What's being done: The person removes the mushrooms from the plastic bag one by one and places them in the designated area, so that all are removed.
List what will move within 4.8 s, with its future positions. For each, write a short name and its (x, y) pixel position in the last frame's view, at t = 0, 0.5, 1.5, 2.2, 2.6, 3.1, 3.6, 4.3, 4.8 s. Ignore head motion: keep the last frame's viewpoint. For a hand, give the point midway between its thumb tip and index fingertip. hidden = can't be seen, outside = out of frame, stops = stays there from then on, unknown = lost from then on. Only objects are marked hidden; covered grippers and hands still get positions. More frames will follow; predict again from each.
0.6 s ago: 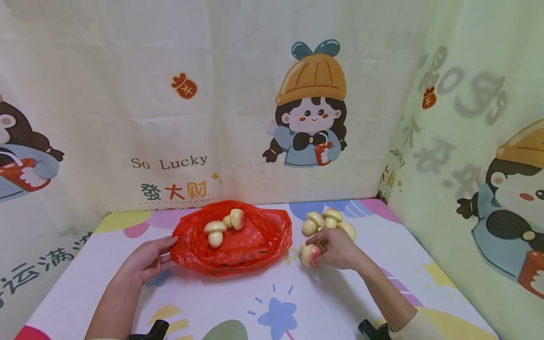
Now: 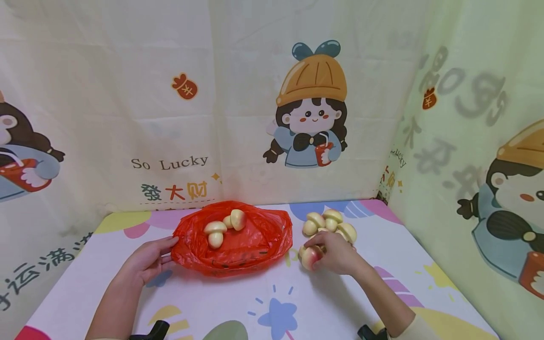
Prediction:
right hand: (308, 259) (310, 258) (295, 243) (260, 223) (250, 216) (241, 216) (231, 214) (228, 220) (227, 224)

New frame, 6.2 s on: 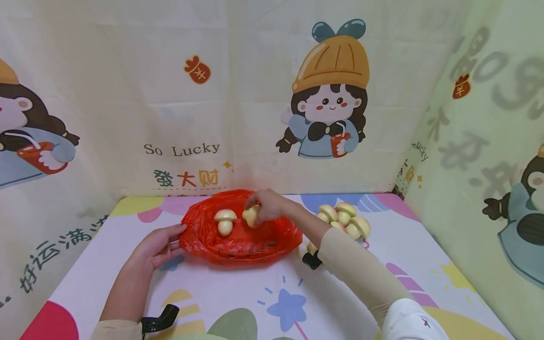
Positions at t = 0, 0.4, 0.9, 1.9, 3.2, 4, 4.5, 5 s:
cream toy mushroom with pink-tipped cap: (252, 215) (258, 218) (265, 219) (297, 223) (345, 238) (359, 247) (364, 250) (366, 252)
right hand: (247, 219) (253, 220) (261, 222) (293, 227) (344, 241) (358, 250) (364, 254) (369, 258)

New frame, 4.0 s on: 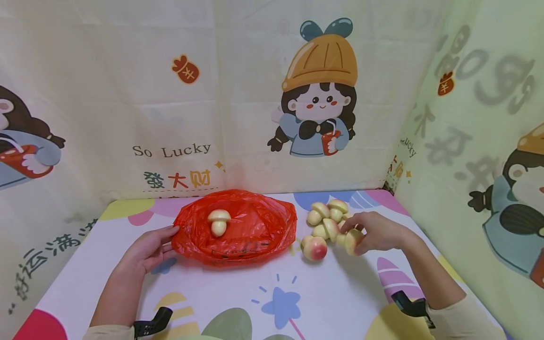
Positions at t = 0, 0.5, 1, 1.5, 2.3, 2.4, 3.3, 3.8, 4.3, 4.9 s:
right hand: (350, 246) (355, 250) (360, 253) (361, 253) (355, 250) (353, 248) (329, 229) (312, 225) (290, 219) (263, 208)

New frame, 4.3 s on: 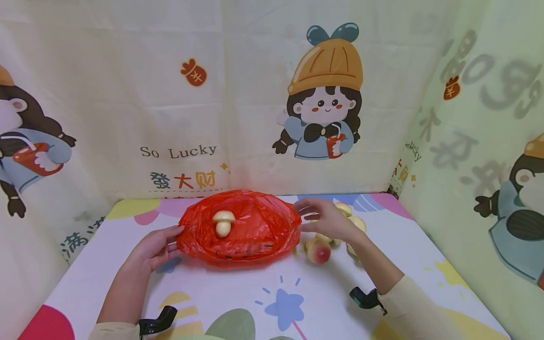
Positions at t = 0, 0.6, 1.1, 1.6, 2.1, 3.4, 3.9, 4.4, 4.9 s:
right hand: (294, 221) (268, 209) (251, 206) (238, 208) (230, 209) (218, 222) stops

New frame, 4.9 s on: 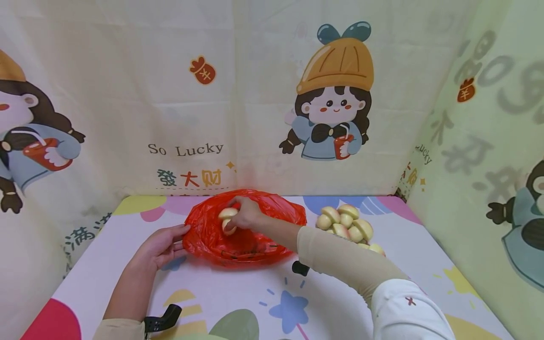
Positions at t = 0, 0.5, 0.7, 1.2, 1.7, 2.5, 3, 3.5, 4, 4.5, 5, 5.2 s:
cream toy mushroom with pink-tipped cap: (229, 220) (235, 216) (239, 217) (248, 219) (263, 221) (290, 220) (310, 218) (329, 222) (342, 230) (352, 238) (353, 246) (354, 248)
right hand: (224, 219) (230, 215) (233, 215) (243, 218) (257, 219) (287, 218) (305, 217) (323, 220) (337, 229) (345, 239) (349, 247) (349, 250)

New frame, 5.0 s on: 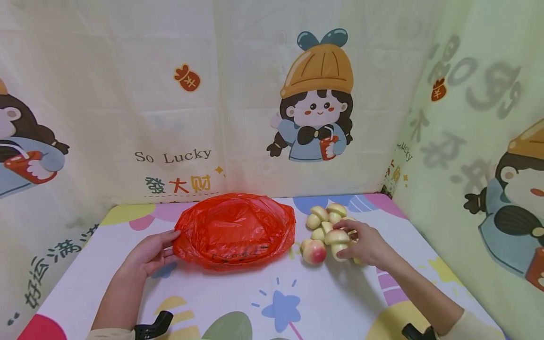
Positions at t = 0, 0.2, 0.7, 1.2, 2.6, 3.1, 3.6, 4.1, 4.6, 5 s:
cream toy mushroom with pink-tipped cap: (313, 251) (313, 251) (313, 251) (313, 251) (313, 251) (313, 251) (297, 250) (298, 249) (308, 253) (312, 258)
right hand: (336, 245) (336, 248) (336, 253) (336, 257) (322, 247) (299, 248) (294, 255) (296, 256) (308, 258) (311, 261)

